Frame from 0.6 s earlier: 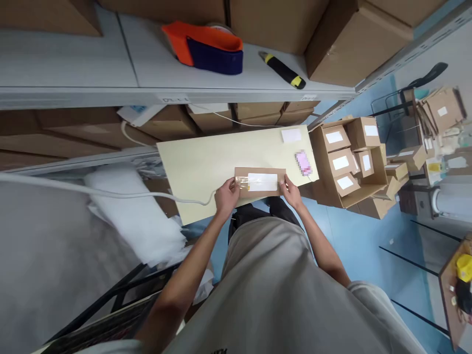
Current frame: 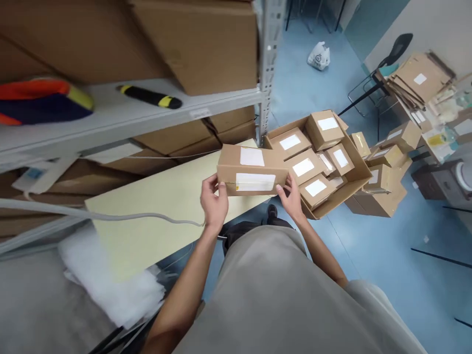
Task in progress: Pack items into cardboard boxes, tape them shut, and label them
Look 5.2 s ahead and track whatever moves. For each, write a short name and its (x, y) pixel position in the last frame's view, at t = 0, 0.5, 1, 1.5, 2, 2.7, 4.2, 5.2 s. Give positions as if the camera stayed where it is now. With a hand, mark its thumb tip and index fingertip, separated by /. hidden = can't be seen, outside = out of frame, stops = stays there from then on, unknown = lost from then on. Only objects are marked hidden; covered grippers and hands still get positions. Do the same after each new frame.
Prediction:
small labeled cardboard box: (252, 170) (321, 176) (318, 190) stops
left hand: (223, 181)/(217, 174) (320, 173)/(311, 170) (330, 156)/(324, 150) (279, 177)/(280, 176) (164, 288)/(171, 279) outside outside outside
right hand: (277, 185)/(285, 169) (349, 187)/(344, 190) (347, 176)/(341, 178) (317, 172)/(312, 173) (215, 234)/(218, 223) outside outside outside

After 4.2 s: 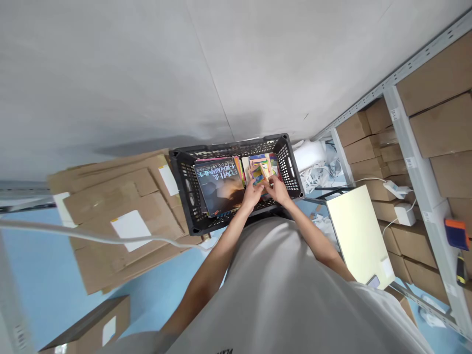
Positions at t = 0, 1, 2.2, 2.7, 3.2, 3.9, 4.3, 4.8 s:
small pink book: (260, 172) (355, 243) (412, 242) (406, 237) (420, 238) (415, 254) (419, 252) (415, 251)
left hand: (266, 183)/(260, 177) (364, 246)/(352, 239) (412, 254)/(406, 245) (409, 232)/(393, 231) (423, 245)/(416, 244) (426, 261)/(409, 253) (422, 266)/(415, 261) (423, 250)/(406, 244)
right hand: (266, 186)/(266, 182) (372, 238)/(366, 226) (412, 246)/(408, 243) (420, 245)/(406, 238) (420, 242)/(409, 237) (426, 266)/(412, 256) (422, 261)/(413, 254) (427, 261)/(412, 251)

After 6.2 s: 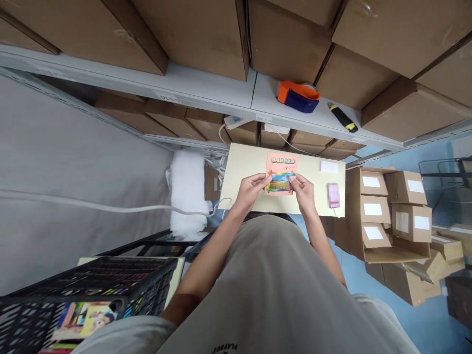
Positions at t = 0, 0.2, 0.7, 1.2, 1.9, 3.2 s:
left hand: (273, 179)/(271, 178) (275, 177)/(272, 174) (271, 175)/(269, 170) (268, 173)/(265, 170) (273, 180)/(269, 177) (275, 179)/(274, 179)
right hand: (290, 176)/(286, 172) (286, 176)/(286, 168) (288, 177)/(282, 175) (290, 177)/(288, 170) (294, 179)/(289, 176) (294, 183)/(292, 186)

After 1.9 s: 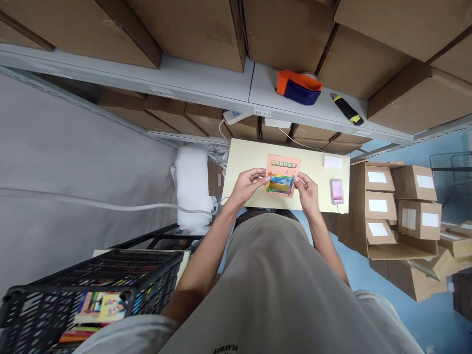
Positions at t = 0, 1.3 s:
right hand: (294, 176)/(289, 172) (293, 180)/(292, 183)

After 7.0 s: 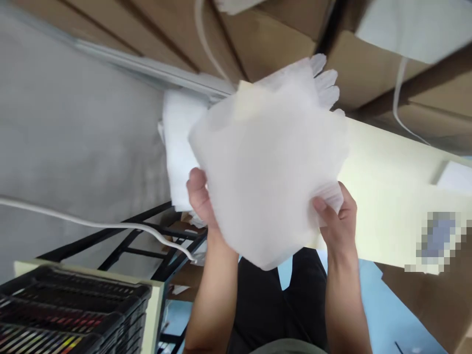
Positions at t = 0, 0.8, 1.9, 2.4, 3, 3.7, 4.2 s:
white foam sheet: (273, 162) (369, 192) stops
white foam sheet: (265, 172) (378, 195) (315, 180) (327, 189) (319, 194) (134, 170) (168, 158)
right hand: (311, 196)/(310, 198) (393, 220)/(384, 220) (355, 227)/(377, 212) (341, 221)/(334, 206) (331, 214)/(329, 207) (106, 198)/(110, 176) (132, 204)/(130, 198)

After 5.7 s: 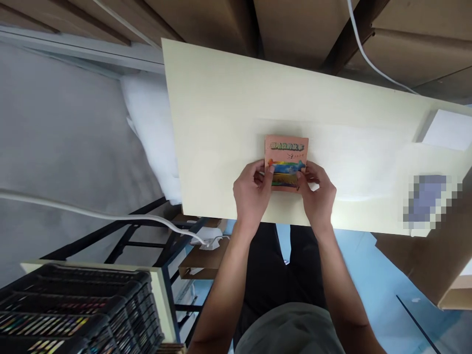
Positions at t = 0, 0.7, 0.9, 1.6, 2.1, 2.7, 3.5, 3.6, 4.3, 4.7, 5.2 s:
small pink book: (285, 163) (284, 160) (284, 160) (286, 160) (289, 160) (292, 158) (332, 165) (324, 162) (322, 168) (326, 164) (323, 161)
white foam sheet: (324, 162) (324, 162) (318, 165) (332, 166) (334, 168) (338, 167) (368, 166) (361, 165) (400, 170) (375, 168) (347, 162)
left hand: (274, 166)/(271, 165) (262, 164)/(251, 161) (250, 166)/(244, 168) (273, 173)/(275, 173) (280, 175)/(289, 171) (279, 168)/(277, 160) (331, 184)/(337, 163) (333, 181)/(339, 163) (325, 178)/(324, 163) (324, 189)/(326, 171) (339, 196)/(347, 178)
right hand: (301, 173)/(301, 163) (300, 168)/(299, 161) (300, 168)/(299, 162) (303, 166)/(301, 160) (289, 172)/(285, 148) (288, 174)/(287, 146) (340, 178)/(326, 160) (354, 175)/(340, 158) (328, 170)/(320, 151) (343, 160)/(327, 144) (355, 154)/(353, 136)

